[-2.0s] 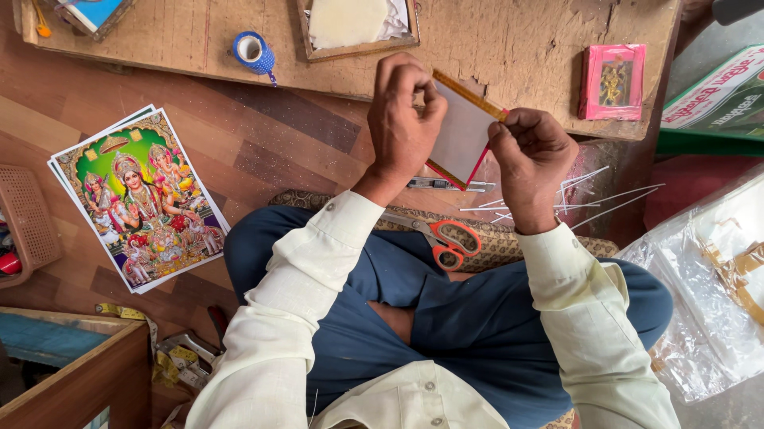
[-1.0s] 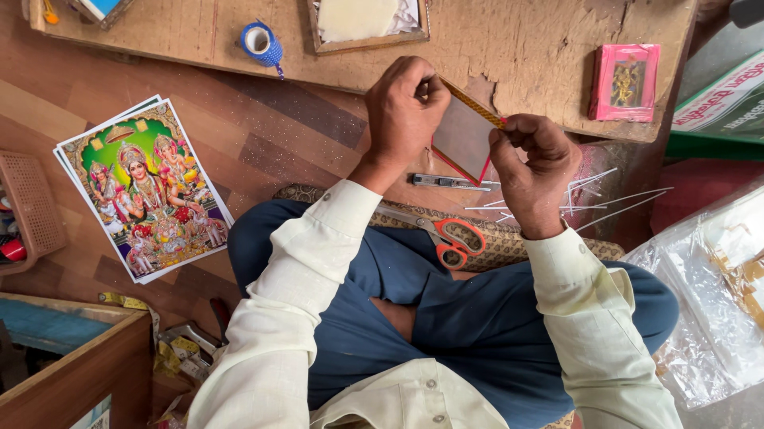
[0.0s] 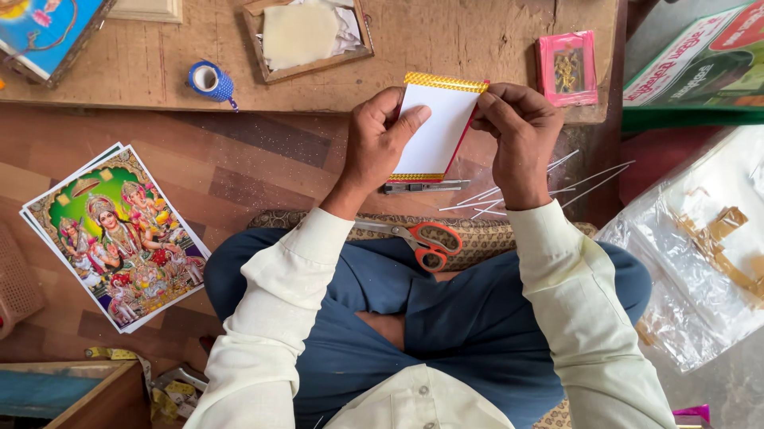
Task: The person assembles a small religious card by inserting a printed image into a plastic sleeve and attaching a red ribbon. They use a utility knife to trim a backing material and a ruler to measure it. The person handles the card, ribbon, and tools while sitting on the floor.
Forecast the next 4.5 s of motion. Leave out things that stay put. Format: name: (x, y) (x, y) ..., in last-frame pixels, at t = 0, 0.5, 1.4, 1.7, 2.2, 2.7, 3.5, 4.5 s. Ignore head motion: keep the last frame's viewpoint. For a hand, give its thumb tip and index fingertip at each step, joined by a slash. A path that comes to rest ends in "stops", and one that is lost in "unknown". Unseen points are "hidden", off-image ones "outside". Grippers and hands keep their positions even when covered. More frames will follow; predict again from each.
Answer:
small deity picture card with white back and gold trim: (434, 127) (444, 115) (430, 105) (436, 107) (437, 130) (397, 89) (409, 75) (444, 101)
clear plastic sleeve with red border: (437, 127) (444, 115) (428, 101) (433, 105) (439, 130) (397, 89) (409, 75) (443, 98)
left hand: (425, 111)/(425, 112) (435, 127)/(434, 102) (435, 131)/(437, 102) (440, 132)/(439, 105) (427, 109)/(428, 99) (367, 74)/(368, 61) (384, 89)/(382, 74) (421, 122)/(422, 110)
right hand: (492, 95)/(488, 92) (453, 127)/(460, 115) (466, 131)/(464, 126) (470, 133)/(467, 130) (488, 107)/(494, 94) (462, 123)/(459, 114) (498, 106)/(484, 100) (512, 107)/(511, 104)

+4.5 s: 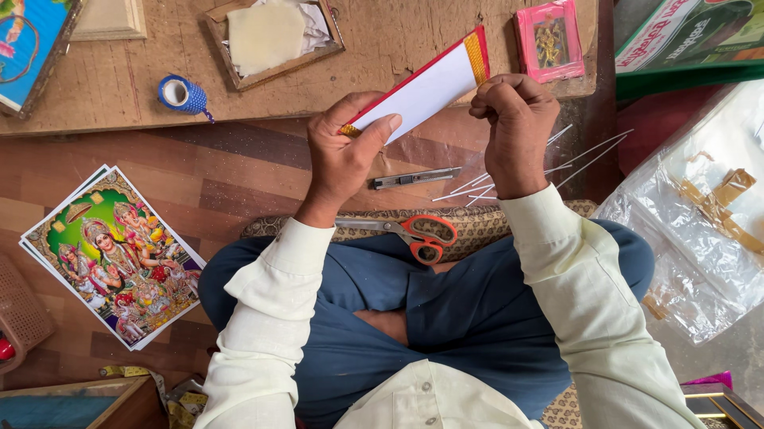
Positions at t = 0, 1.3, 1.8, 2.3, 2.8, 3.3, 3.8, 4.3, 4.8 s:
small deity picture card with white back and gold trim: (418, 91) (441, 141) (435, 146) (428, 136) (408, 136) (400, 135) (400, 137) (398, 136) (410, 149)
clear plastic sleeve with red border: (417, 87) (439, 139) (434, 144) (425, 134) (407, 133) (400, 133) (400, 134) (398, 133) (409, 147)
left hand: (395, 116)/(394, 103) (427, 135)/(429, 114) (427, 139)/(429, 115) (417, 125)/(419, 105) (369, 91)/(375, 87) (369, 88)/(375, 89) (390, 100)/(382, 98) (387, 99)/(377, 93) (392, 109)/(391, 96)
right hand: (491, 89)/(489, 86) (458, 94)/(460, 89) (457, 102)/(464, 95) (445, 99)/(451, 82) (439, 107)/(429, 107) (422, 129)/(413, 106) (426, 126)/(418, 105) (426, 121)/(418, 103) (415, 131)/(416, 120)

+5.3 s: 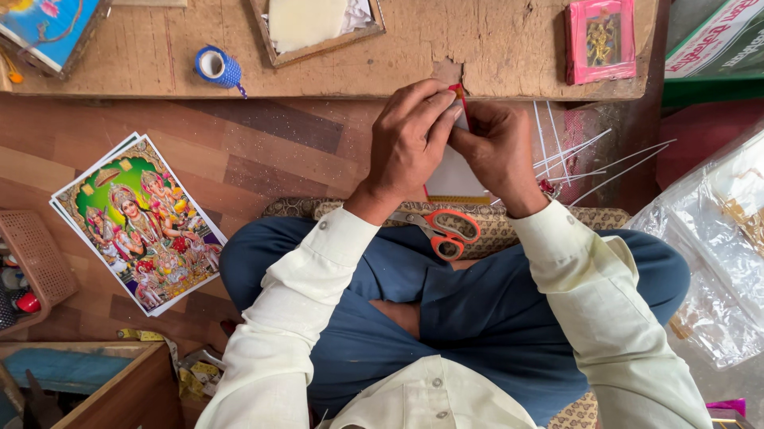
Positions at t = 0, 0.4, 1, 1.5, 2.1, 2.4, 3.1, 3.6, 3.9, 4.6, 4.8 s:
left hand: (454, 106)/(450, 92) (446, 98)/(442, 92) (445, 103)/(444, 91) (441, 110)/(438, 101) (446, 108)/(441, 93) (448, 106)/(444, 94) (439, 113)/(433, 104) (449, 105)/(443, 88) (447, 102)/(444, 91) (442, 109)/(435, 104) (443, 112)/(438, 107)
right hand: (447, 125)/(448, 118) (446, 132)/(449, 120) (446, 129)/(449, 121) (446, 124)/(444, 111) (446, 120)/(450, 117) (448, 121)/(452, 116) (437, 121)/(440, 106) (453, 114)/(457, 113) (450, 114)/(449, 102) (440, 120)/(443, 101) (445, 114)/(449, 105)

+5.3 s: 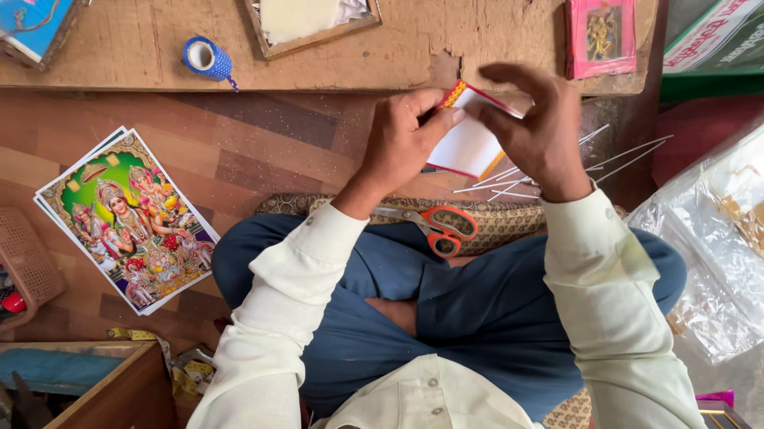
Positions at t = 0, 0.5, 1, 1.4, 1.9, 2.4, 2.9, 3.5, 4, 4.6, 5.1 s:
small deity picture card with white back and gold trim: (468, 133) (465, 127) (464, 128) (465, 132) (462, 137) (462, 138) (459, 143) (456, 144) (454, 151) (452, 154) (450, 157)
clear plastic sleeve with red border: (468, 131) (465, 124) (464, 126) (465, 130) (462, 134) (462, 135) (459, 140) (455, 140) (454, 147) (451, 149) (449, 150)
left hand: (461, 111)/(456, 108) (457, 107)/(453, 109) (457, 115)/(448, 118) (459, 115)/(457, 108) (455, 111)/(453, 114) (459, 106)/(455, 113) (458, 109)/(462, 110) (442, 95)/(453, 108) (441, 96)/(457, 104) (442, 95)/(456, 103) (439, 93)/(437, 121)
right hand: (475, 106)/(485, 81) (471, 95)/(474, 81) (471, 99)/(473, 88) (468, 111)/(473, 97) (462, 114)/(468, 102) (461, 97)/(466, 87) (470, 96)/(472, 94) (463, 107)/(471, 103) (463, 113)/(471, 110) (466, 116)/(469, 112) (459, 115)/(468, 97)

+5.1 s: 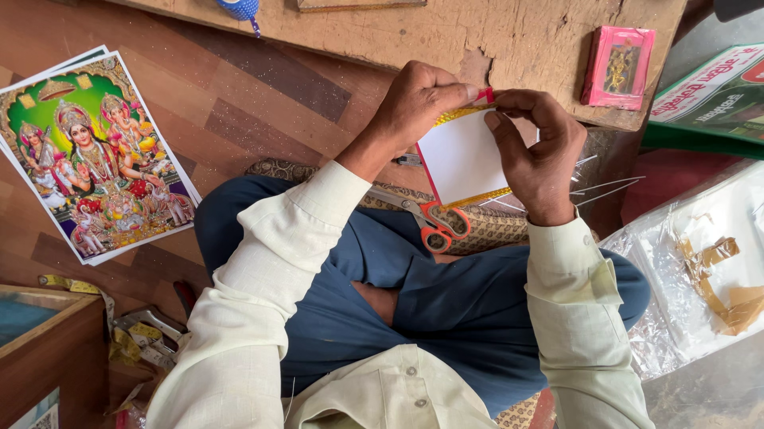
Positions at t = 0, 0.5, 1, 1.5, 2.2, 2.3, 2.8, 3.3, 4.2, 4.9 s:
small deity picture card with white back and gold trim: (470, 154) (468, 146) (466, 145) (463, 149) (463, 151) (463, 157) (532, 150) (525, 139) (519, 150) (510, 159)
clear plastic sleeve with red border: (470, 147) (468, 140) (466, 140) (463, 143) (465, 112) (461, 108) (452, 78) (465, 54) (474, 72) (457, 74)
left hand: (473, 88)/(462, 116) (472, 80)/(455, 111) (476, 91)/(459, 113) (474, 90)/(467, 110) (472, 76)/(460, 95) (469, 73)/(455, 96) (421, 8)/(415, 36) (438, 6)/(437, 17) (450, 39)/(440, 48) (430, 29)/(421, 34)
right hand: (491, 114)/(504, 98) (482, 120)/(500, 93) (462, 124)/(489, 111) (479, 112)/(483, 102) (472, 124)/(478, 123) (478, 124)/(486, 121) (595, 150)/(597, 136) (566, 120)/(546, 100) (515, 111)/(512, 112) (504, 120)/(503, 120)

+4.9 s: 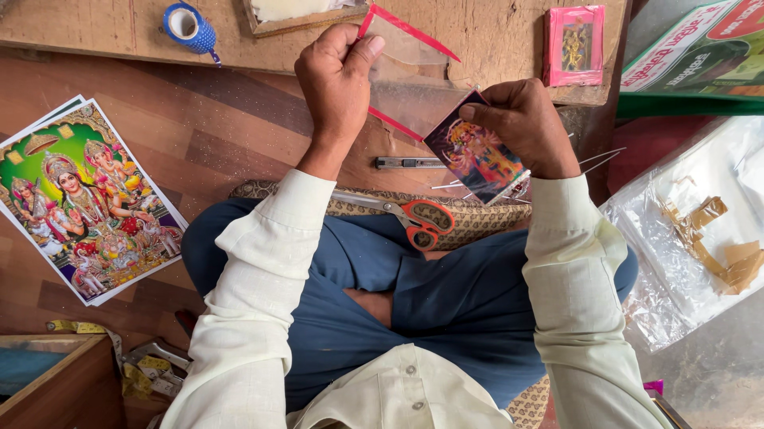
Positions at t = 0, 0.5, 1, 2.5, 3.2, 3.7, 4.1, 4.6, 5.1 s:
small deity picture card with white back and gold trim: (477, 149) (485, 131) (488, 122) (517, 151) (490, 109) (517, 123) (533, 113) (650, 71) (705, 73)
clear plastic sleeve with red border: (412, 75) (435, 79) (419, 65) (429, 78) (417, 111) (425, 124) (428, 90) (463, 10) (459, 6)
left hand: (378, 36)/(371, 42) (410, 62)/(398, 66) (385, 41)/(378, 52) (397, 32)/(383, 29) (472, 109)/(468, 100) (447, 69)/(445, 76) (422, 29)/(417, 34) outside outside
right hand: (466, 112)/(466, 113) (489, 75)/(485, 86) (492, 73)/(484, 78) (503, 114)/(508, 117) (493, 98)/(493, 97) (524, 82)/(529, 77) (575, 75)/(581, 64) (750, 34)/(742, 37) outside

